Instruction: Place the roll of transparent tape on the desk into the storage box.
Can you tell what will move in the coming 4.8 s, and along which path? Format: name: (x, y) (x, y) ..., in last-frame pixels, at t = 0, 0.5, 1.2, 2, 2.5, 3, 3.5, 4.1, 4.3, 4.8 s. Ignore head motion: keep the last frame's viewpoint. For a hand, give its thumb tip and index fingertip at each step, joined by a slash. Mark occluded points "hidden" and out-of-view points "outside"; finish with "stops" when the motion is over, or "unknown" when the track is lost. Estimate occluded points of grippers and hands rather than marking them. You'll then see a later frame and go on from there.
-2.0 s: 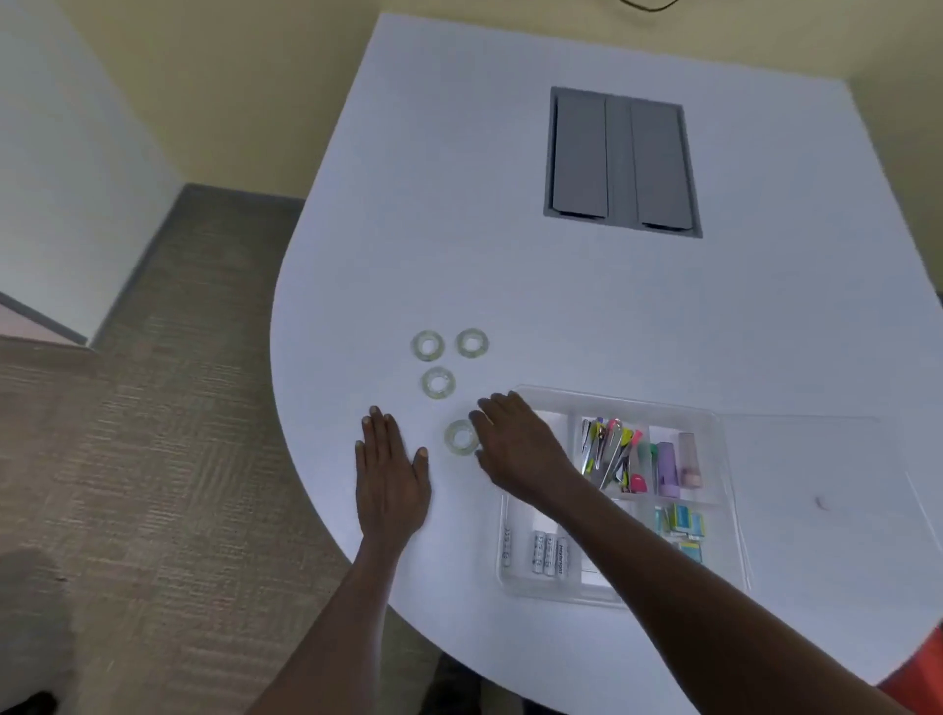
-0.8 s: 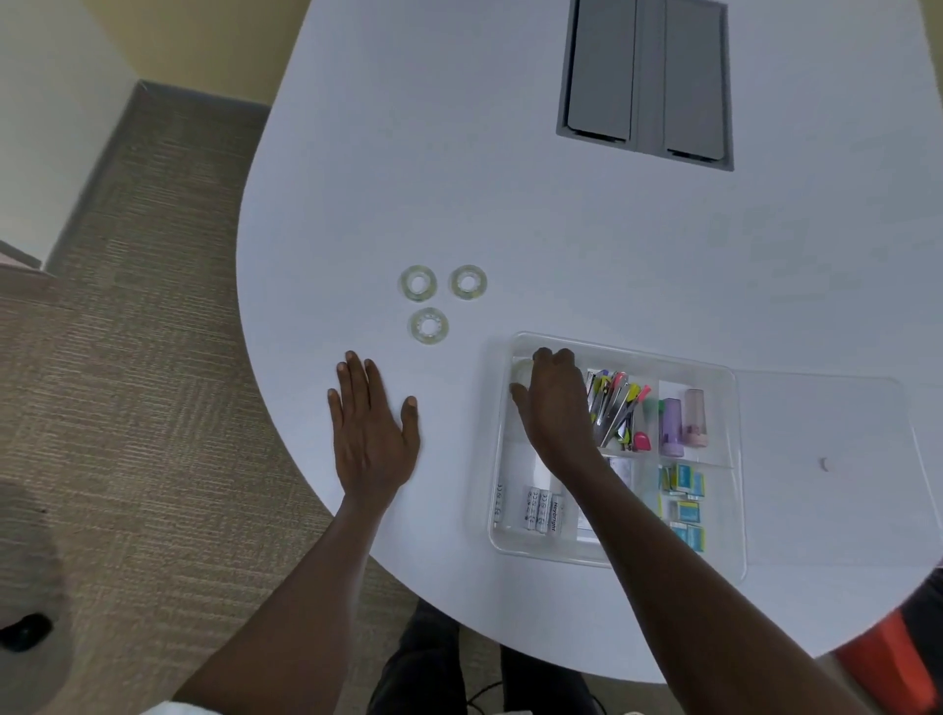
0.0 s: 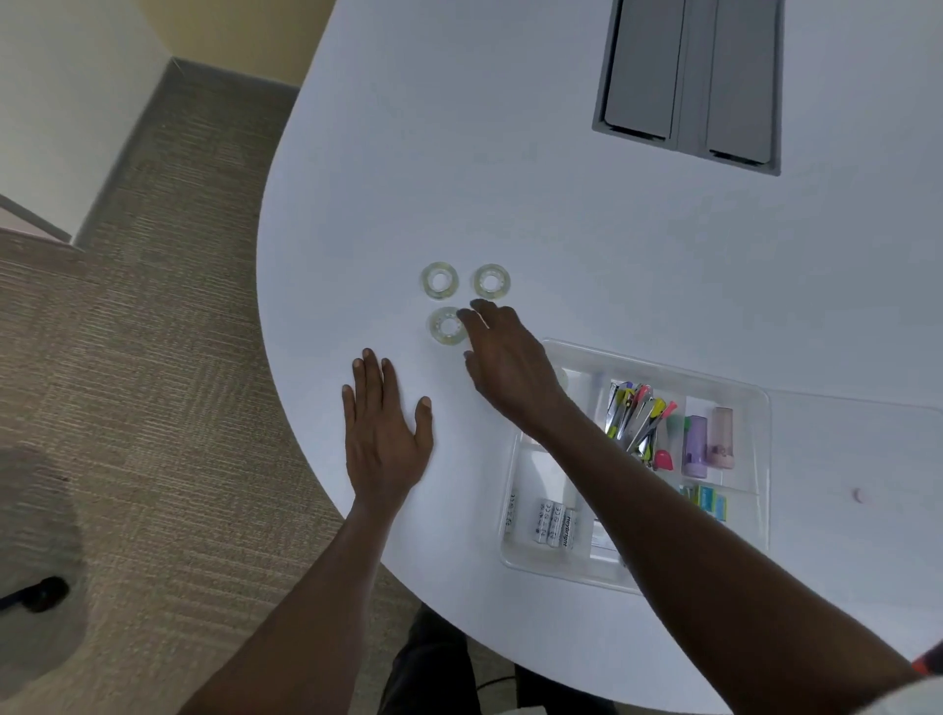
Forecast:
roll of transparent tape: (448, 326) (445, 346) (563, 401) (542, 426) stops
roll of transparent tape: (491, 282) (491, 282) (491, 282) (491, 282) (491, 282) (494, 289) (571, 292) (560, 389) (558, 384) (553, 381)
right hand: (483, 351)/(471, 315) (459, 351)/(445, 325) (553, 420)/(567, 375) (563, 408)/(564, 398) (523, 314)/(509, 273) (497, 303)/(489, 276) (556, 315)/(573, 272) (549, 410)/(566, 372) (549, 406)/(566, 364) (542, 397)/(564, 357)

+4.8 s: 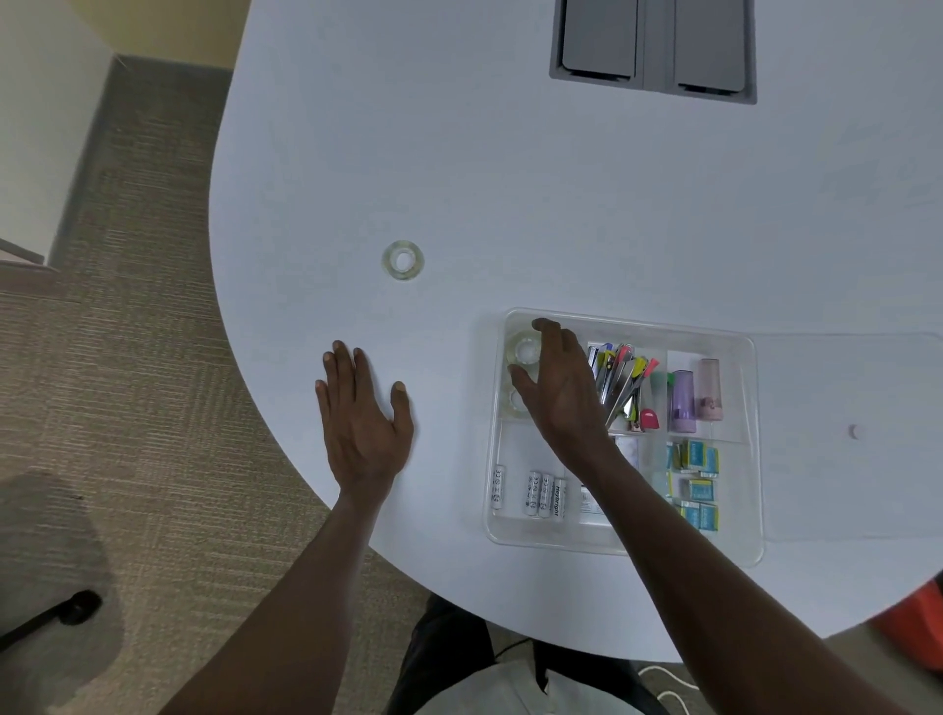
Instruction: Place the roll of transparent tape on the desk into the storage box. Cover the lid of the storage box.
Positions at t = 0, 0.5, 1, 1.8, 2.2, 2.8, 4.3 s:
roll of transparent tape: (402, 259) (402, 259) (402, 259) (454, 275) (555, 364) (523, 392) hidden
left hand: (393, 385)/(349, 354) (392, 385)/(349, 354) (390, 385)/(349, 354) (397, 388)/(356, 357) (391, 385)/(351, 354) (392, 383)/(351, 354) (595, 354)/(580, 316)
right hand: (518, 368)/(536, 325) (527, 345)/(538, 307) (420, 284)/(387, 234) (438, 285)/(445, 245) (544, 389)/(546, 340) (515, 405)/(538, 363) (788, 460)/(779, 457)

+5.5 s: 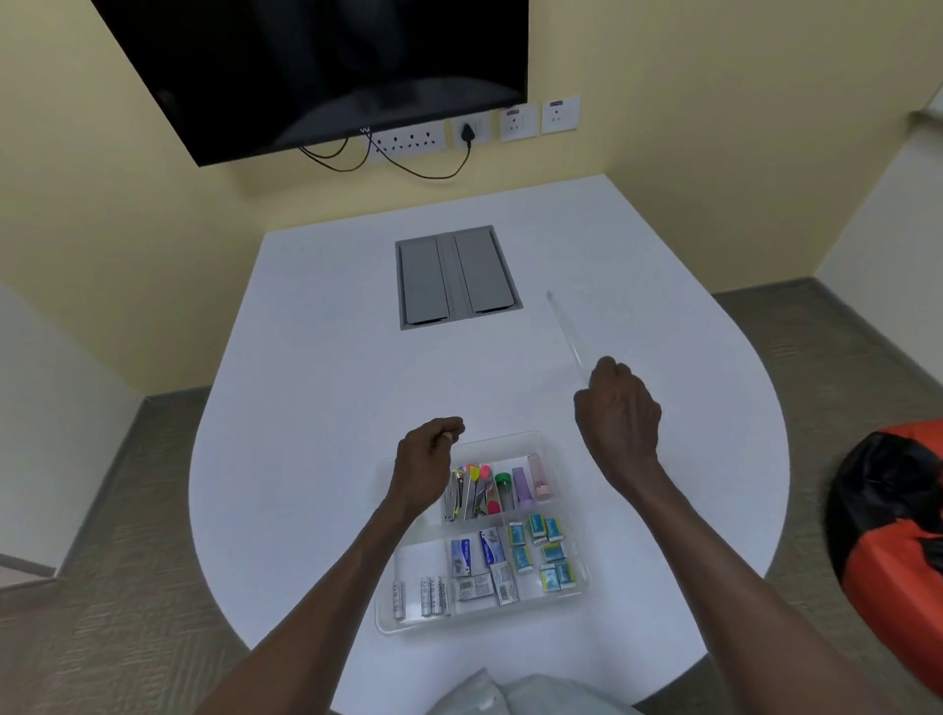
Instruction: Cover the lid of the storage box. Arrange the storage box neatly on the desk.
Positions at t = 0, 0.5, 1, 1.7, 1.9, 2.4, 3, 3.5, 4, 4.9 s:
clear plastic box lid: (578, 361) (472, 342) (472, 478) (472, 517) (473, 520) (474, 522) (473, 521) (472, 520) (472, 521) (475, 527)
left hand: (440, 441)/(457, 429) (387, 413)/(401, 415) (375, 518)/(373, 514) (374, 569)/(374, 559) (374, 576)/(374, 563) (404, 601)/(393, 594) (414, 625)/(381, 575) (433, 521)/(378, 494) (440, 527)/(386, 490) (473, 501)/(438, 452)
right hand: (605, 397)/(604, 395) (554, 344)/(561, 337) (558, 465)/(568, 454) (569, 513)/(572, 496) (574, 519)/(573, 503) (550, 573)/(585, 552) (573, 594)/(588, 558) (515, 511)/(547, 472) (505, 512)/(529, 459) (481, 489)/(491, 440)

